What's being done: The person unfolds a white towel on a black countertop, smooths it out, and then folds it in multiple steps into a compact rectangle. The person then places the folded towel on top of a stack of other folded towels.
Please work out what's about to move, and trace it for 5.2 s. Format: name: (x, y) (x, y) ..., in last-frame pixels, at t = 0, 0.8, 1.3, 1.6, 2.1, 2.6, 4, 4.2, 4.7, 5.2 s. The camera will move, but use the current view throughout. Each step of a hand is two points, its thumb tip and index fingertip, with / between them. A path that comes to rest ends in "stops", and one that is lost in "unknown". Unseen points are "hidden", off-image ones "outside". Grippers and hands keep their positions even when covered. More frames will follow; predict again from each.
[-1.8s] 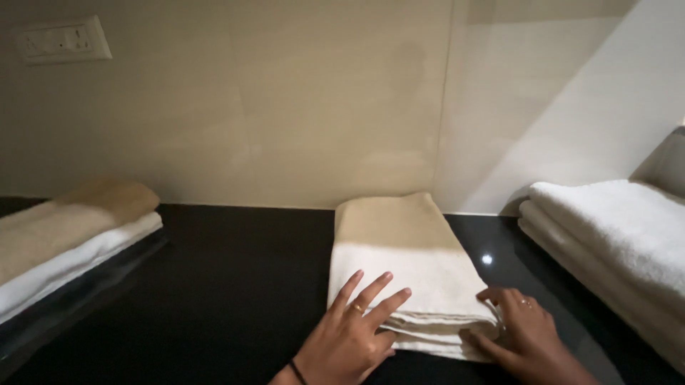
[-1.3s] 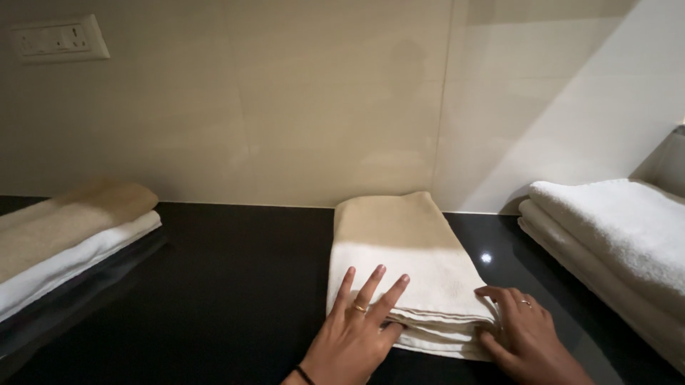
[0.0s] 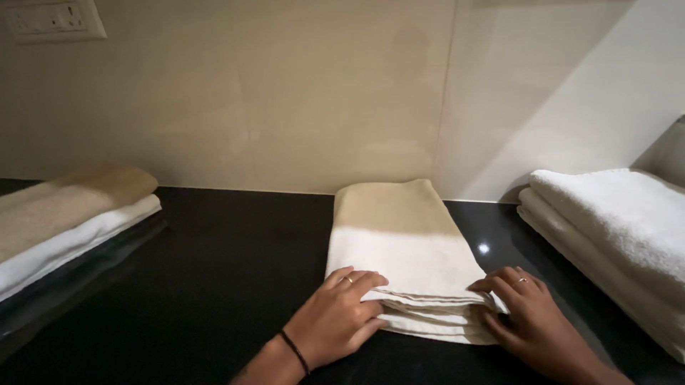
left hand: (376, 322)/(368, 318) (381, 333)/(371, 290) (385, 321)/(390, 294) (378, 315)/(387, 291) (383, 323)/(392, 313) (428, 366)/(430, 341) (377, 321)/(361, 286) (373, 320)/(361, 278) (361, 315)/(337, 263) (373, 320)/(321, 289)
right hand: (476, 308)/(471, 287) (489, 295)/(491, 289) (493, 301)/(504, 309) (490, 315)/(493, 305) (490, 313)/(479, 276) (485, 316)/(470, 284) (475, 339)/(466, 289) (471, 334)/(467, 289) (466, 330)/(465, 288) (473, 324)/(466, 286)

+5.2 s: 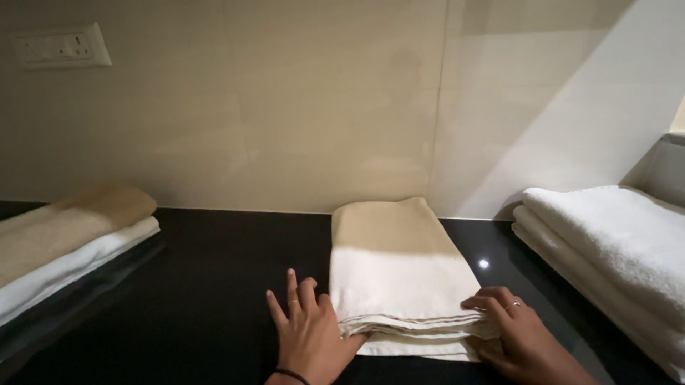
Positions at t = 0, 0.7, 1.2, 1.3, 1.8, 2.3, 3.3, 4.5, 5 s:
folded cream-white towel: (398, 269) (400, 266) (398, 269) (399, 269) (402, 266) (401, 269) (398, 269) (411, 283) (417, 288)
left hand: (368, 338)/(317, 306) (355, 334)/(337, 292) (367, 332)/(337, 331) (364, 328)/(333, 329) (358, 321)/(365, 295) (365, 323)/(345, 324) (377, 337)/(382, 319) outside/(396, 298) (347, 322)/(379, 287)
right hand: (469, 343)/(462, 304) (497, 327)/(477, 298) (492, 339)/(469, 303) stops

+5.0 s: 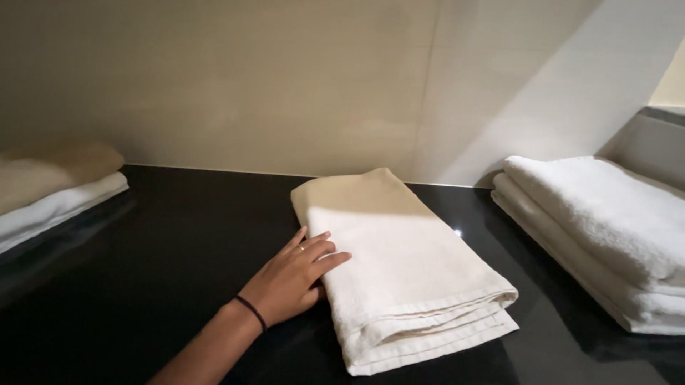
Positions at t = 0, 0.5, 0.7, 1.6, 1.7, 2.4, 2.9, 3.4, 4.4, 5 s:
folded cream-white towel: (387, 253) (382, 251) (375, 252) (382, 234) (381, 234) (366, 237) (360, 244) (361, 252) (383, 249) (372, 237)
left hand: (315, 286)/(349, 252) (387, 315)/(385, 299) (383, 329)/(389, 290) (292, 284)/(308, 239) (283, 278)/(298, 247) (365, 324)/(365, 273) (381, 324)/(382, 305) (417, 348)/(409, 335) (303, 286)/(305, 267) (361, 304)/(358, 286)

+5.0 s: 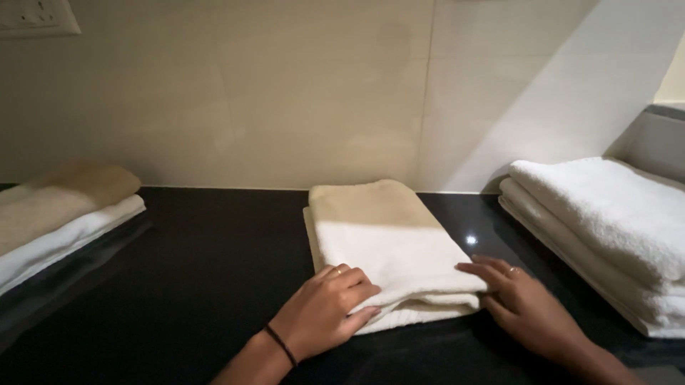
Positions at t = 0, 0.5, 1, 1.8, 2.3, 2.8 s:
folded cream-white towel: (383, 246) (386, 244) (387, 246) (389, 248) (388, 246) (371, 273)
left hand: (377, 314)/(372, 295) (357, 312)/(324, 269) (355, 317)/(331, 315) (374, 324)/(322, 333) (355, 317)/(327, 330) (412, 371)/(384, 362)
right hand: (480, 301)/(456, 263) (476, 299)/(458, 263) (477, 306)/(452, 262) (435, 343)/(414, 309) (471, 300)/(463, 282) (501, 291)/(489, 276)

